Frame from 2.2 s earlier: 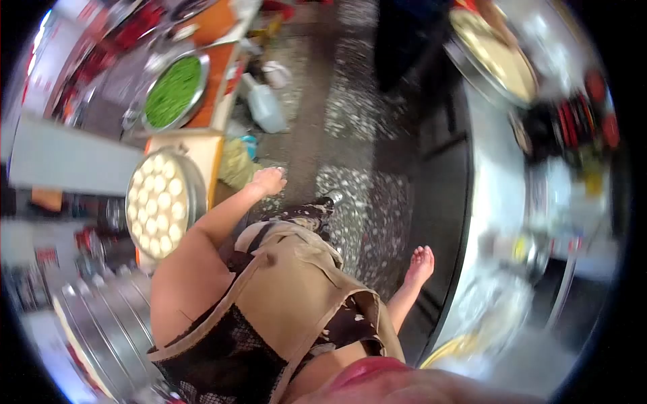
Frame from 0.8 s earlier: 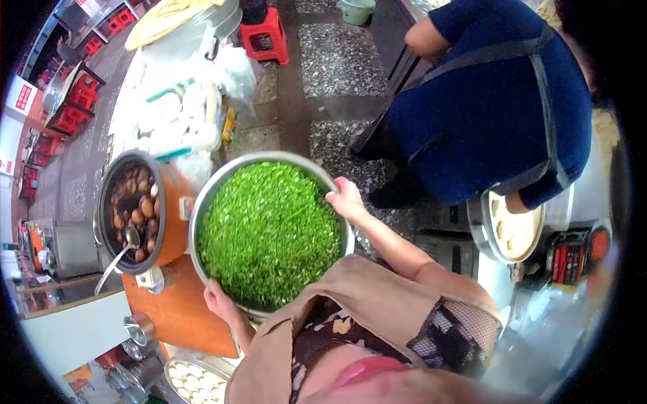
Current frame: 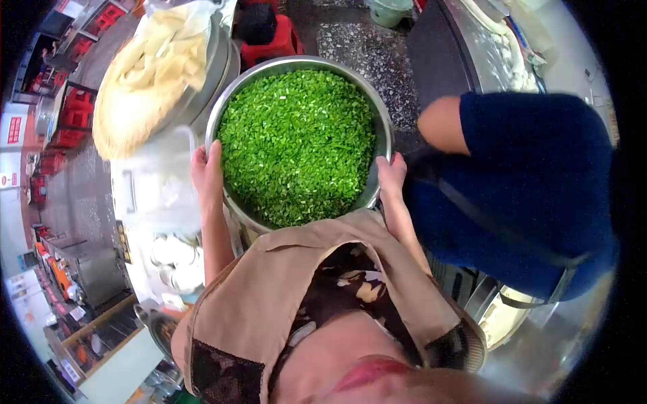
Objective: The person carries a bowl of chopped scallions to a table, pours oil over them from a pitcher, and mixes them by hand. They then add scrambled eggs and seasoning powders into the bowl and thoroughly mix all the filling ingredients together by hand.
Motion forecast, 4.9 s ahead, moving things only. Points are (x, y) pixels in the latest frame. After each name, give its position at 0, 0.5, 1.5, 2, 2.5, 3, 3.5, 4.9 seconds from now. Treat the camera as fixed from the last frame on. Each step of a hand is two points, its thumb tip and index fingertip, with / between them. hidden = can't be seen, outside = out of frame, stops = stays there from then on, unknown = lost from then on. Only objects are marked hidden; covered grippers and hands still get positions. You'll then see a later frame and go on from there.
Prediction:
large steel bowl of chopped scallions: (298, 144) (275, 160) (288, 120) (331, 112) (357, 122) (350, 119) (346, 103) (349, 107)
small metal bowl of flour: hidden hidden (326, 15) (326, 15) (291, 0) outside stops
translucent plastic oil pitcher: hidden hidden (136, 26) (136, 26) (136, 26) (136, 26) (136, 26) (93, 38)
chopped green scallions: (296, 146) (277, 162) (285, 123) (329, 113) (356, 123) (350, 119) (346, 103) (348, 111)
left hand: (214, 145)/(216, 148) (198, 143)/(199, 145) (232, 76)/(235, 77) (266, 51)/(274, 39) (255, 13)/(273, 18) (307, 52)/(325, 38) (298, 47)/(309, 27) (62, 50)/(70, 40)
right hand: (381, 158)/(384, 155) (363, 169)/(367, 165) (364, 184)/(368, 186) (339, 207)/(344, 206) (327, 197)/(336, 194) (337, 197)/(347, 193) (308, 167)/(307, 167) (300, 107)/(304, 109)

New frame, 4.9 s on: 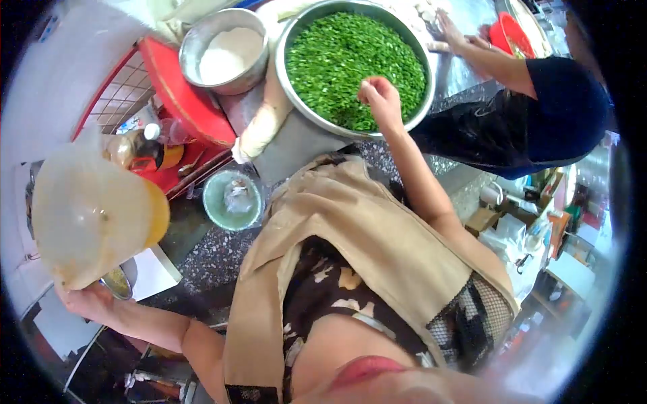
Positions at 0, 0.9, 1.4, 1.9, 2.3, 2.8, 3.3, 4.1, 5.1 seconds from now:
translucent plastic oil pitcher: (96, 212) (371, 36) (397, 51) (371, 75) (347, 52) (373, 37) (383, 54) (327, 117) (110, 202)
left hand: (62, 271)/(60, 255) (351, 43)/(329, 39) (383, 70)/(359, 56) (343, 105)/(318, 91) (316, 60)/(290, 55) (352, 33)/(322, 24) (352, 73)/(323, 66) (325, 164)/(306, 173) (110, 219)/(111, 224)
right hand: (364, 85)/(363, 86) (430, 53)/(426, 54) (436, 57)/(431, 58) (427, 61)/(423, 62) (422, 57)/(418, 58) (432, 60)/(427, 61) (414, 64)/(404, 70) (347, 45)/(310, 54) (365, 85)/(365, 85)

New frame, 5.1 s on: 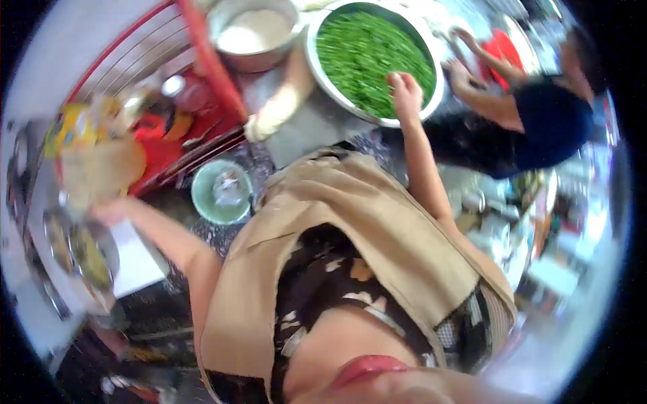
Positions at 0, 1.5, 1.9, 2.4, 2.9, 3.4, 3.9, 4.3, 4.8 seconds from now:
left hand: (98, 194)/(97, 199) (233, 190)/(233, 189) (200, 199)/(195, 196) (361, 61)/(354, 46) (334, 24)/(327, 39) (362, 41)/(338, 43) (356, 26)/(348, 35) (343, 52)/(347, 59) (381, 35)/(378, 37)
right hand: (394, 75)/(392, 76) (261, 184)/(258, 178) (259, 177)/(259, 173) (354, 57)/(346, 38) (394, 30)/(396, 39) (409, 32)/(408, 32) (401, 27)/(390, 36) (423, 60)/(409, 69) (407, 24)/(400, 29)

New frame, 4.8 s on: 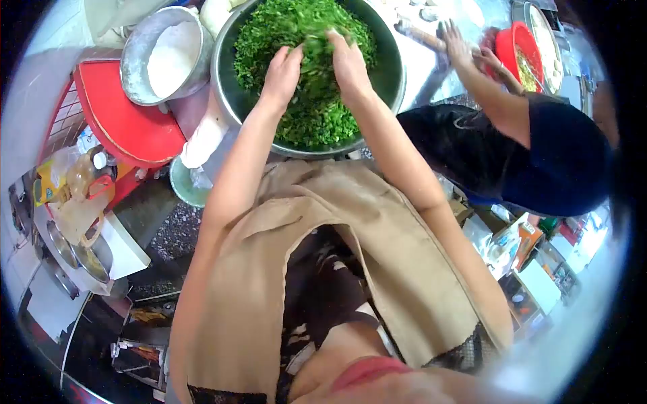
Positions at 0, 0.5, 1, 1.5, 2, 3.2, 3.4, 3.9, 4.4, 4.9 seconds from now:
chopped green scallions: (308, 69) (310, 68) (305, 73) (304, 65) (307, 55) (308, 63) (310, 83) (318, 73) (318, 62) (324, 69)
left hand: (299, 51)/(302, 49) (278, 68)/(294, 68) (259, 75)/(280, 76) (276, 80)/(269, 74) (286, 66)/(273, 52) (287, 42)/(280, 34) (270, 32)/(265, 32) (310, 108)/(325, 66) (269, 33)/(244, 29) (319, 92)/(312, 48)
right hand: (333, 31)/(335, 32) (365, 55)/(336, 51) (348, 73)/(323, 77) (359, 41)/(362, 38) (337, 38)/(342, 36) (304, 40)/(311, 34) (274, 31)/(293, 27) (347, 94)/(325, 51) (336, 21)/(349, 5) (338, 83)/(324, 37)

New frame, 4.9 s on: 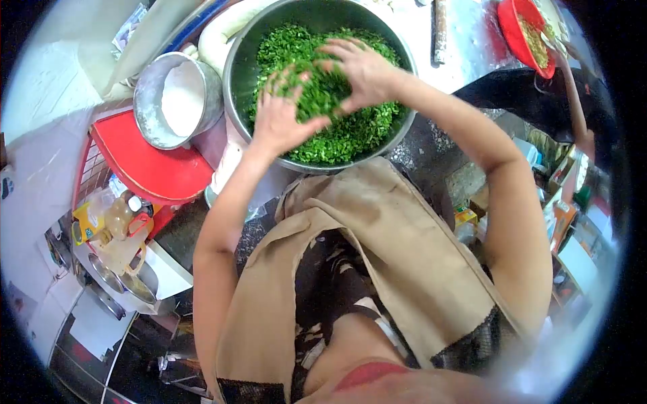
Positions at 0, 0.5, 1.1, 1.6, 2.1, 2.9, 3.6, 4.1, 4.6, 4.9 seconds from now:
chopped green scallions: (323, 94) (320, 84) (320, 83) (318, 77) (318, 74) (315, 74) (312, 75) (313, 80) (310, 71) (312, 65)
left hand: (324, 116)/(308, 74) (321, 126)/(302, 83) (288, 57)/(295, 52) (293, 62)/(306, 65) (291, 60)/(305, 64) (288, 78)/(291, 73) (274, 91)/(294, 89) (276, 91)/(288, 86) (301, 101)/(293, 97) (267, 50)/(278, 54)
right hand: (343, 102)/(317, 59) (361, 95)/(341, 61) (331, 38)/(328, 33) (330, 40)/(324, 48) (342, 39)/(332, 49) (346, 44)/(356, 41) (373, 61)/(359, 69) (367, 65)/(356, 69) (332, 73)/(341, 68) (340, 32)/(344, 37)

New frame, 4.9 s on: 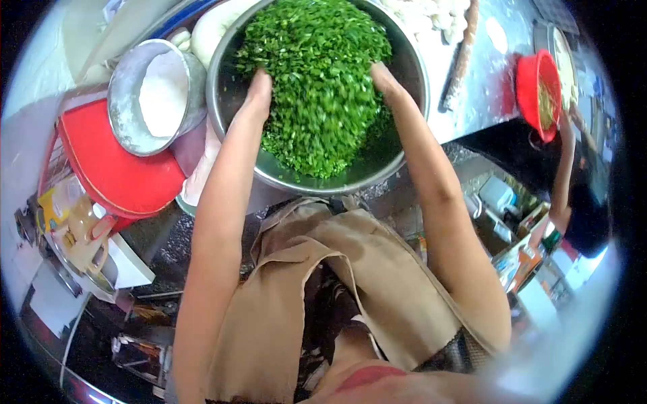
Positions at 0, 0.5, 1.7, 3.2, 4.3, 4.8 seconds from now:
chopped green scallions: (316, 87) (320, 91) (321, 119) (326, 114) (326, 117) (329, 111)
left hand: (270, 59)/(280, 64) (270, 50)/(266, 55) (260, 63)/(256, 60) (251, 79)/(280, 75) (292, 90)/(270, 78) (278, 108)/(273, 97)
right hand: (358, 57)/(359, 62) (329, 41)/(352, 43) (288, 40)/(295, 34) (286, 141)/(302, 83) (379, 79)/(377, 87) (397, 112)/(390, 103)

